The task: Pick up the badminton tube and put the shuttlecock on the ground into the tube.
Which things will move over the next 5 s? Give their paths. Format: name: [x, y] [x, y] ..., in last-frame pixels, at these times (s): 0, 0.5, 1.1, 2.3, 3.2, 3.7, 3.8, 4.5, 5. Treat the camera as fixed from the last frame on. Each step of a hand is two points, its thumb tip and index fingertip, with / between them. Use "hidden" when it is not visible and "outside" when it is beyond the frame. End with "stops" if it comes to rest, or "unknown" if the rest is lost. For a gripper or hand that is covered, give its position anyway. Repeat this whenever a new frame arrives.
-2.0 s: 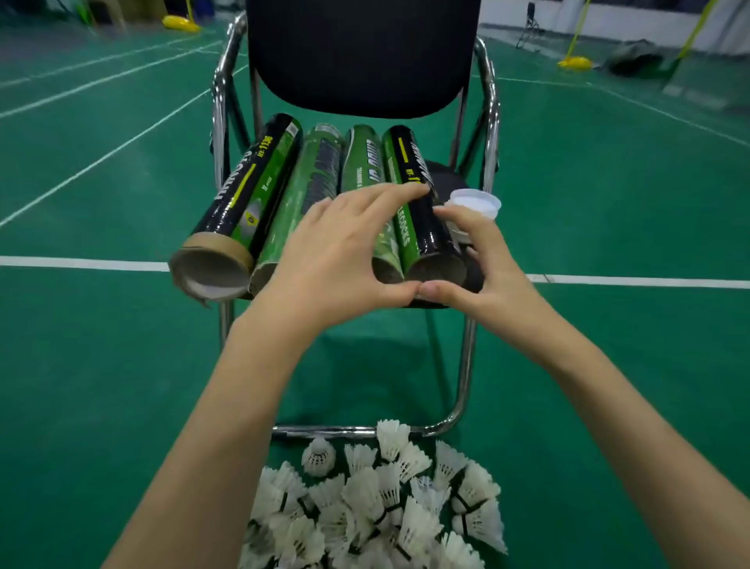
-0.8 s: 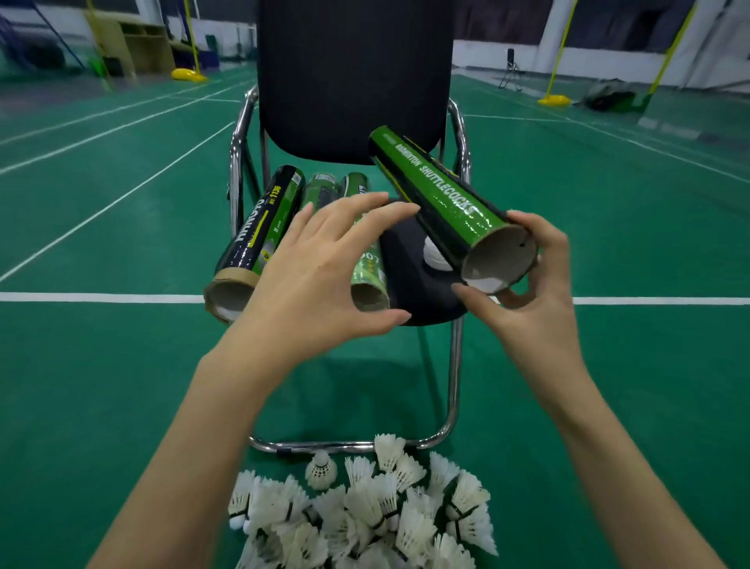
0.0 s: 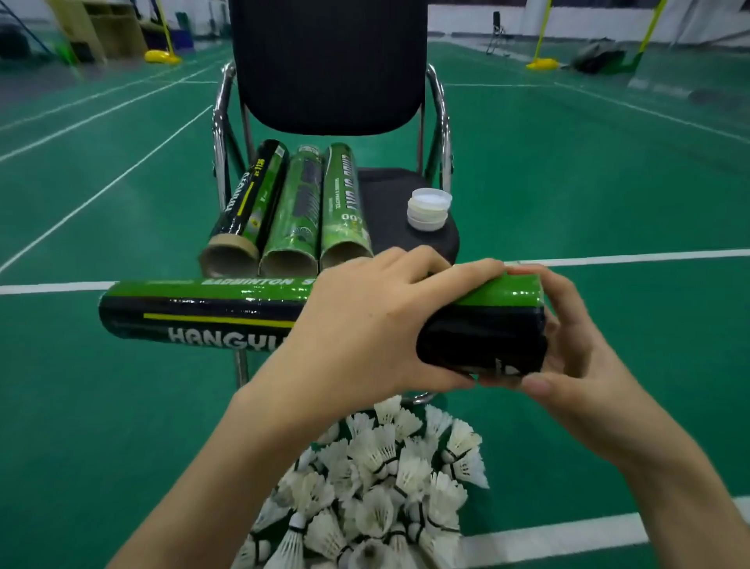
green and black shuttlecock tube: [322, 321] [305, 429] [273, 475] [276, 492] [301, 485] [309, 480] [308, 478] [305, 476] [301, 478]
white feather shuttlecock: [411, 475] [411, 475] [409, 467] [390, 443] [401, 448] hidden hidden hidden hidden
left hand: [481, 362]/[494, 253] [413, 436]/[410, 369] [367, 458]/[357, 402] [370, 487]/[363, 430] [383, 497]/[373, 429] [372, 491]/[369, 432] [371, 489]/[368, 432] [366, 491]/[366, 434] [365, 491]/[366, 434]
right hand: [520, 388]/[502, 271] [419, 434]/[419, 368] [412, 466]/[416, 446] [394, 448]/[397, 436] [386, 461]/[401, 443] [393, 455]/[405, 439] [391, 455]/[401, 438] [395, 462]/[402, 439] [445, 484]/[456, 462]

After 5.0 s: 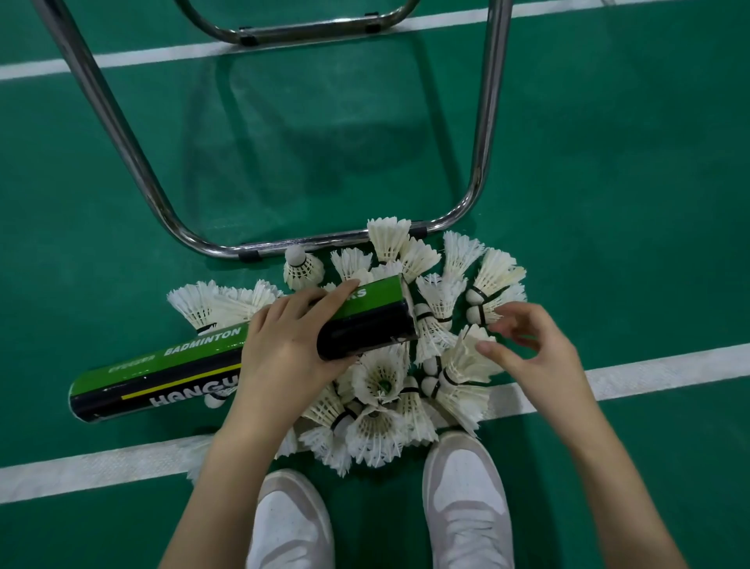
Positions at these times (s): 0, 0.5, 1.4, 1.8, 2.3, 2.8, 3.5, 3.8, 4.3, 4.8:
white feather shuttlecock: [468, 357] [457, 356] [436, 302] [416, 311] hidden hidden hidden hidden hidden hidden
white feather shuttlecock: [500, 304] [500, 304] [500, 304] [500, 304] [500, 304] [500, 304] [500, 304] [500, 304] [491, 314] [470, 309]
left hand: [351, 354]/[346, 280] [351, 356]/[346, 285] [350, 362]/[346, 291] [353, 362]/[350, 288] [357, 361]/[353, 288] stops
right hand: [471, 342]/[492, 314] [449, 360]/[461, 350] [457, 297]/[458, 293] [378, 342]/[409, 312] [385, 337]/[407, 309] [387, 340]/[404, 309] [448, 329]/[456, 318] [497, 315]/[523, 291] [494, 314]/[509, 293] [481, 310]/[498, 284]

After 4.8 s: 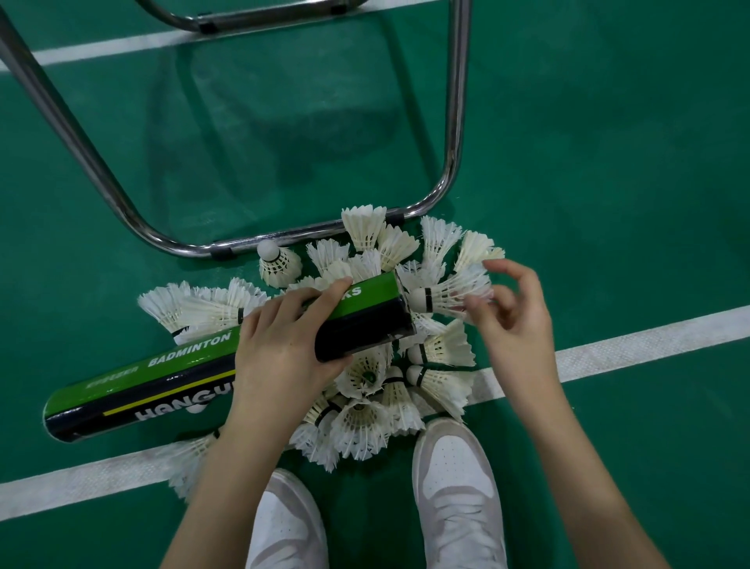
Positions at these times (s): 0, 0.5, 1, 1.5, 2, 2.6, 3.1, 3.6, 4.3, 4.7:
green and black shuttlecock tube: [229, 360] [230, 356] [226, 349] [204, 352] [168, 377] [153, 375] [143, 394] [161, 400] [175, 401] [175, 406]
white feather shuttlecock: [451, 293] [398, 284] [400, 288] hidden hidden hidden hidden hidden hidden hidden
white feather shuttlecock: [423, 327] [423, 327] [423, 327] [423, 327] [423, 327] [423, 327] [423, 327] [410, 322] [386, 327] [364, 325]
left hand: [345, 358]/[337, 283] [342, 358]/[334, 282] [347, 347]/[338, 269] [345, 341]/[330, 248] [335, 351]/[316, 239] [284, 360]/[261, 263] [283, 372]/[266, 295] [293, 382]/[278, 305] [301, 385]/[283, 306] [304, 387]/[286, 311]
right hand: [466, 294]/[481, 266] [407, 302]/[410, 269] [371, 320]/[412, 236] [370, 311]/[386, 225] [349, 327]/[358, 228] [434, 289]/[444, 253] [446, 337]/[470, 315] [415, 325]/[414, 309] [379, 327]/[382, 309] [321, 373]/[367, 307]

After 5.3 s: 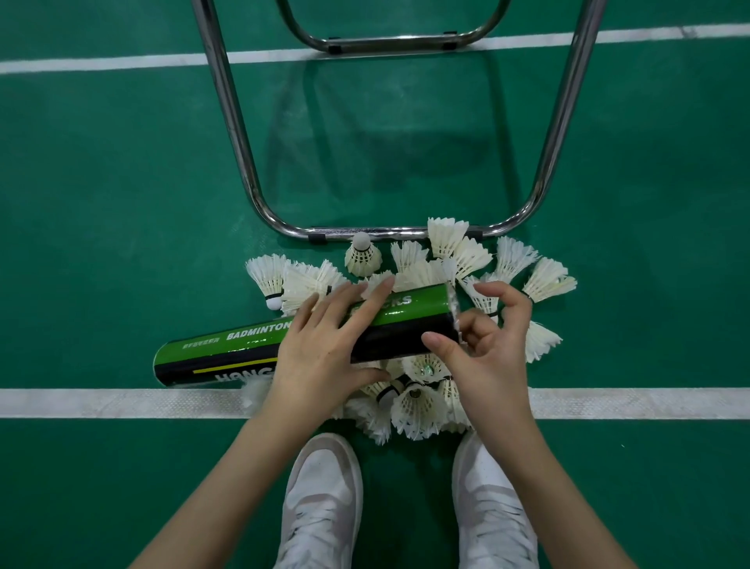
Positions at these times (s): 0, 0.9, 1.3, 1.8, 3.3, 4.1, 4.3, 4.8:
green and black shuttlecock tube: [307, 338] [310, 328] [311, 327] [310, 334] [285, 338] [295, 339] stops
white feather shuttlecock: [538, 340] [538, 340] [538, 340] [538, 340] [505, 323] [487, 334] [485, 331] hidden
left hand: [382, 374]/[380, 277] [349, 350]/[368, 282] [352, 352]/[373, 283] [350, 358]/[369, 288] [339, 358]/[356, 292] [344, 360]/[365, 296] stops
right hand: [424, 336]/[474, 289] [422, 346]/[470, 276] [425, 347]/[464, 274] [439, 354]/[470, 280] [484, 349]/[514, 320] [429, 350]/[471, 317] [430, 351]/[479, 309] [435, 351]/[474, 310]

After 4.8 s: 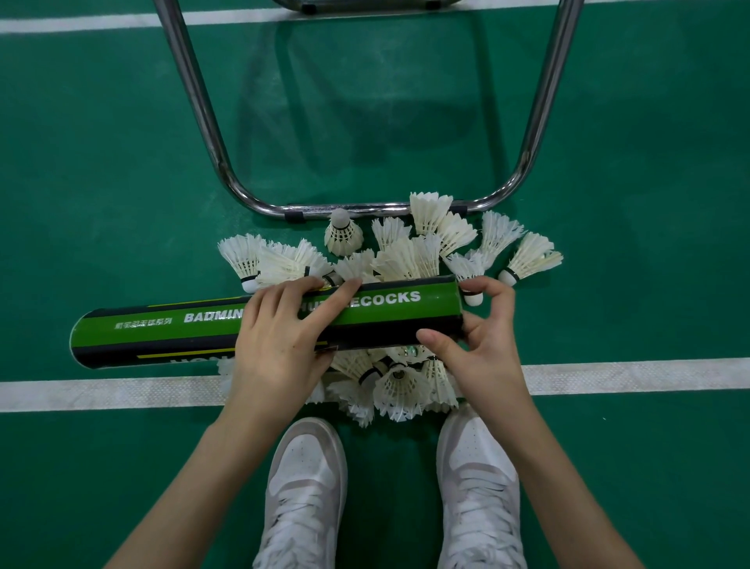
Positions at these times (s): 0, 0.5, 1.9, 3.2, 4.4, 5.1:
green and black shuttlecock tube: [267, 324] [267, 327] [261, 330] [269, 339] [275, 340] [276, 336]
white feather shuttlecock: [466, 273] [466, 273] [466, 273] [498, 302] [456, 318] hidden
left hand: [324, 345]/[343, 274] [323, 350]/[343, 277] [322, 350]/[338, 280] [323, 363]/[338, 290] stops
right hand: [415, 332]/[455, 289] [413, 338]/[462, 268] [466, 308]/[478, 255] [505, 290]/[522, 265] [406, 339]/[465, 265] [408, 341]/[449, 275]

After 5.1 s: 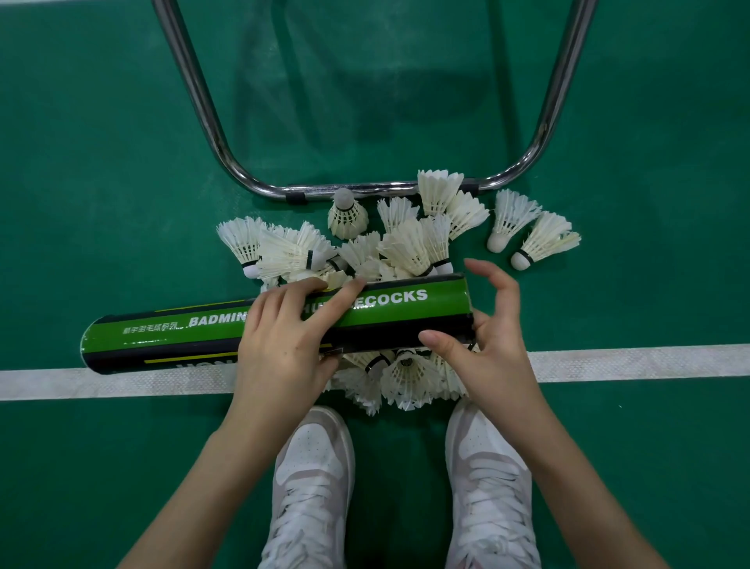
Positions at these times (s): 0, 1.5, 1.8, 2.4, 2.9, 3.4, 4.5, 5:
green and black shuttlecock tube: [278, 326] [280, 296] [265, 300] [219, 309] [226, 316] [229, 315] [264, 313] [267, 312]
white feather shuttlecock: [420, 343] [420, 343] [420, 343] [420, 327] [432, 324] [435, 327] [455, 286] hidden
left hand: [330, 348]/[348, 274] [334, 321]/[362, 241] [325, 326]/[345, 252] [290, 317]/[296, 247] [292, 328]/[297, 257] [296, 328]/[301, 257] [318, 334]/[333, 259] [319, 334]/[337, 260]
right hand: [418, 331]/[462, 261] [438, 309]/[478, 216] [418, 312]/[442, 231] [409, 348]/[418, 309] [413, 341]/[425, 341] [456, 317]/[447, 321] [399, 320]/[430, 278] [408, 322]/[437, 282]

